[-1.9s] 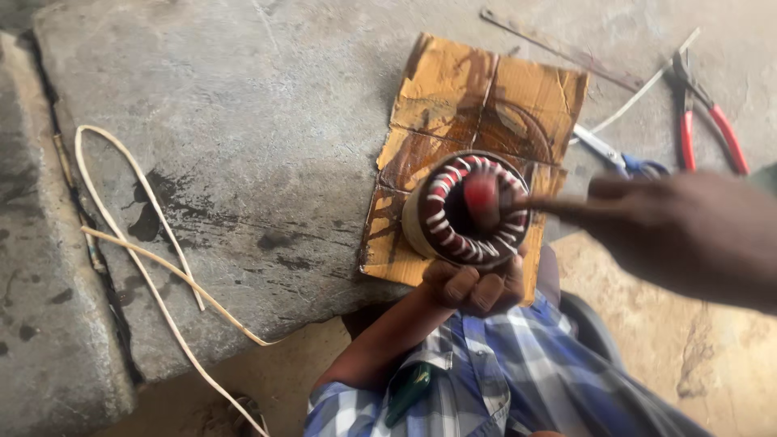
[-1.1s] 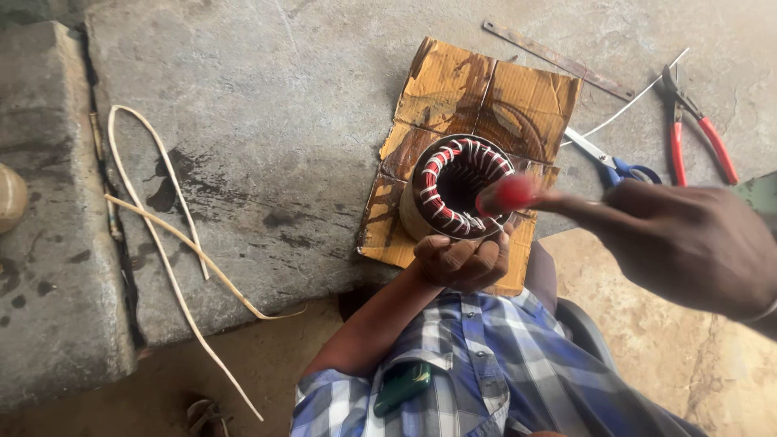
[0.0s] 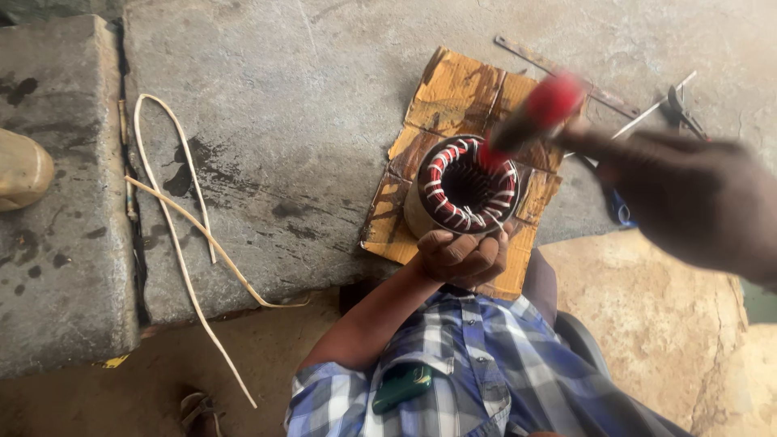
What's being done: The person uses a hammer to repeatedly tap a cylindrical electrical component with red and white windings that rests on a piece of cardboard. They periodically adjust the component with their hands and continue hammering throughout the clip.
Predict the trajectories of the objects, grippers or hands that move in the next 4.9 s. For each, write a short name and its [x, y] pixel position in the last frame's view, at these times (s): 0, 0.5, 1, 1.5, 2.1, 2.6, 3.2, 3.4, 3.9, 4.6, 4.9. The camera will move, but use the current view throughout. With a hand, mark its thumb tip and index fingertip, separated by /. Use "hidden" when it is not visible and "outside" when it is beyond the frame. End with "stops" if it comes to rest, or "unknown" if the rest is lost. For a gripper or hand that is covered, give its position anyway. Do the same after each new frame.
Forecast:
red-tipped hammer: [559, 130] [510, 162] [546, 181] [576, 222] [521, 185] [520, 123] [529, 183] [547, 201] [612, 159] [618, 145] [618, 145]
cylindrical stator with red and white windings: [465, 188] [469, 190] [470, 187] [473, 190] [472, 191] [473, 190] [473, 190] [474, 190] [481, 190] stops
left hand: [507, 228]/[500, 243] [509, 228]/[499, 243] [506, 224]/[501, 240] [507, 236]/[500, 246] [508, 232]/[501, 252] [509, 228]/[504, 243] [510, 229]/[508, 243] [509, 228]/[505, 244] [512, 226]/[513, 242] [517, 240]/[504, 251] [507, 250]/[495, 261]
right hand: [600, 173]/[553, 148] [548, 196]/[507, 167] [598, 212]/[554, 193] [598, 224]/[583, 214] [589, 206]/[540, 184] [569, 164]/[530, 127] [590, 208]/[538, 186] [588, 230]/[558, 201] [617, 188]/[616, 156] [526, 150]/[475, 140] [539, 177]/[536, 163]

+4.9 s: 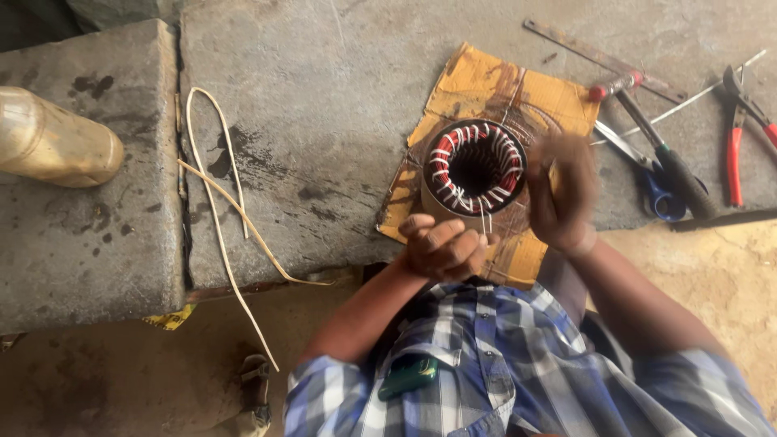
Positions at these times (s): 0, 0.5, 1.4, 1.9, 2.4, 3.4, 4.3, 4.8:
cylindrical stator with red and white windings: [474, 170] [472, 169] [455, 164] stops
left hand: [497, 233]/[482, 243] [490, 245]/[484, 245] [458, 226]/[471, 209] [452, 226]/[470, 210] [453, 224]/[472, 204] [459, 223]/[469, 215] [451, 219]/[473, 203] [488, 223]/[471, 188]
right hand: [533, 158]/[533, 144] [503, 231]/[493, 217] [486, 186]/[494, 191] [464, 202]/[487, 192] [475, 197]/[478, 185] [483, 225]/[473, 185] [474, 179]/[495, 168] [474, 162]/[491, 153]

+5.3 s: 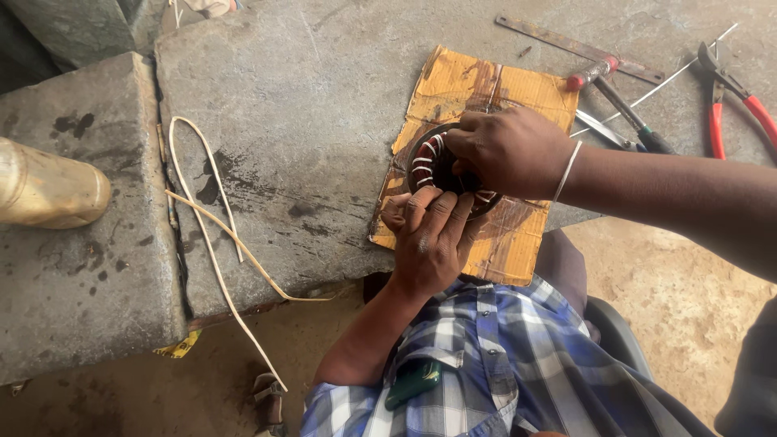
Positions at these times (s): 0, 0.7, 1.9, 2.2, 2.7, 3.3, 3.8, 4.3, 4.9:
cylindrical stator with red and white windings: [450, 170] [463, 169] [470, 175] [469, 175] [468, 174] [470, 171] [469, 172] [469, 174] [477, 174]
left hand: [484, 220]/[469, 194] [477, 209]/[471, 196] [475, 194]/[473, 191] [484, 178]/[468, 185] [472, 192]/[471, 190] [481, 183]/[483, 179] [477, 184]/[471, 182] [472, 180]/[486, 169] [487, 165]/[509, 135]
right hand: [454, 164]/[460, 149] [501, 222]/[502, 212] [508, 240]/[488, 203] [503, 242]/[485, 204] [502, 242]/[485, 204] [493, 246]/[484, 202] [492, 248]/[484, 205] [491, 246]/[479, 203] [483, 202]/[496, 185]

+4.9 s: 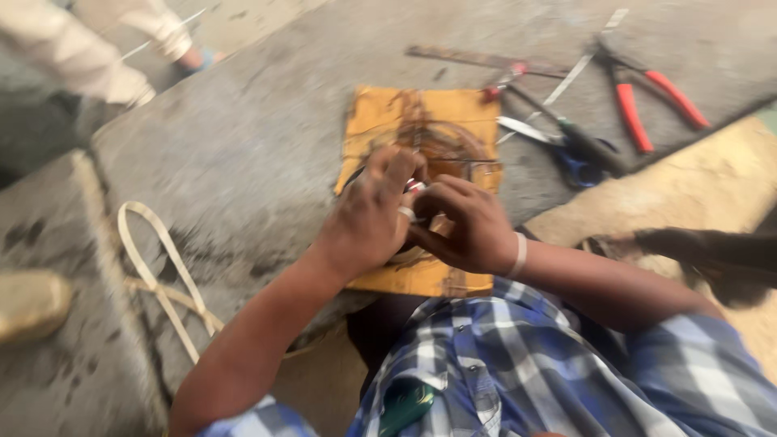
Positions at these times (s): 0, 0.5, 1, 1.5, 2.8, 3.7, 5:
red-tipped hammer: [556, 119] [556, 119] [539, 108] [540, 203] [465, 221] [439, 146] [508, 235]
left hand: [408, 199]/[417, 169] [412, 216]/[408, 215] [400, 213]/[411, 150] [403, 174]/[429, 155] [398, 177]/[424, 152] [477, 233]/[476, 230] [492, 237]/[491, 216]
right hand: [416, 232]/[423, 214] [418, 221]/[434, 215] [516, 117]/[537, 80] [564, 181]/[532, 211] [505, 247]/[465, 215] [494, 177]/[447, 146] [525, 240]/[496, 233]

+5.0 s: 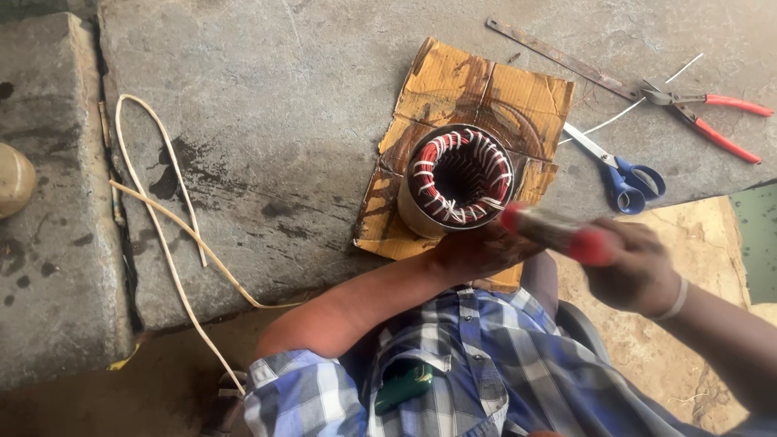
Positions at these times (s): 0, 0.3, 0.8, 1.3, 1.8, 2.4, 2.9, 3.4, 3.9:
red-tipped hammer: [573, 239] [537, 221] [551, 193] [525, 133] [517, 178] [548, 201] [644, 156] stops
cylindrical stator with red and white windings: [456, 181] [454, 178] [455, 180] [454, 180] [455, 182] [456, 178] [477, 173] [477, 178] [479, 180]
left hand: [532, 238]/[540, 217] [523, 246]/[541, 224] [519, 230]/[513, 225] [519, 234]/[515, 227] [519, 233]/[513, 227] [522, 241]/[519, 230] [514, 198]/[567, 187] [484, 188]/[484, 185] [476, 195]/[484, 189]
right hand: [577, 248]/[557, 234] [568, 245]/[550, 226] [583, 228]/[553, 194] [556, 183]/[523, 142] [561, 218]/[516, 172] [578, 232]/[565, 207] [576, 147]/[573, 134] [504, 218]/[511, 217] [506, 220]/[511, 213]

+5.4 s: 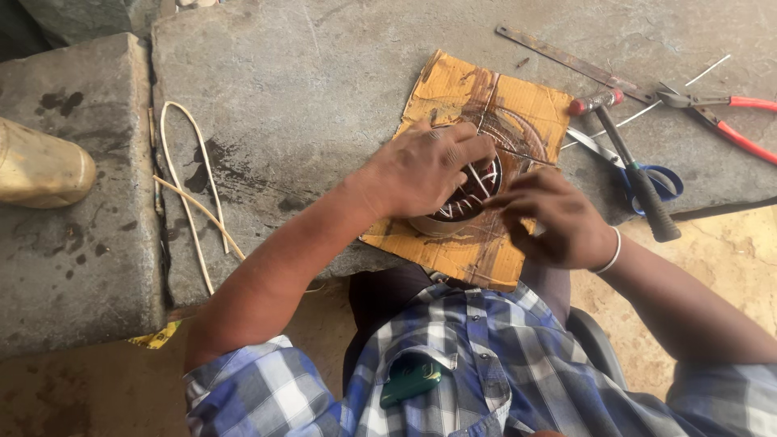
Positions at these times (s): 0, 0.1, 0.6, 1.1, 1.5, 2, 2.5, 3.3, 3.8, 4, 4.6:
red-tipped hammer: [625, 157] [625, 157] [633, 133] [519, 227] [519, 224] [547, 216] [552, 194] [505, 163] [527, 109] [501, 160] [553, 167]
left hand: [464, 181]/[488, 151] [466, 182]/[497, 138] [464, 154]/[486, 136] [469, 148]/[492, 135] [469, 150]/[490, 138] [469, 146]/[488, 135] [463, 142]/[497, 120] [529, 228]/[521, 181] stops
right hand: [508, 224]/[510, 220] [544, 181]/[554, 166] [628, 140]/[640, 145] [527, 236]/[530, 231] [531, 240]/[531, 246] [559, 236]/[547, 221] [571, 218]/[586, 236] [573, 195]/[535, 168] [575, 161]/[546, 121] [569, 193]/[536, 175] [616, 225]/[574, 181]

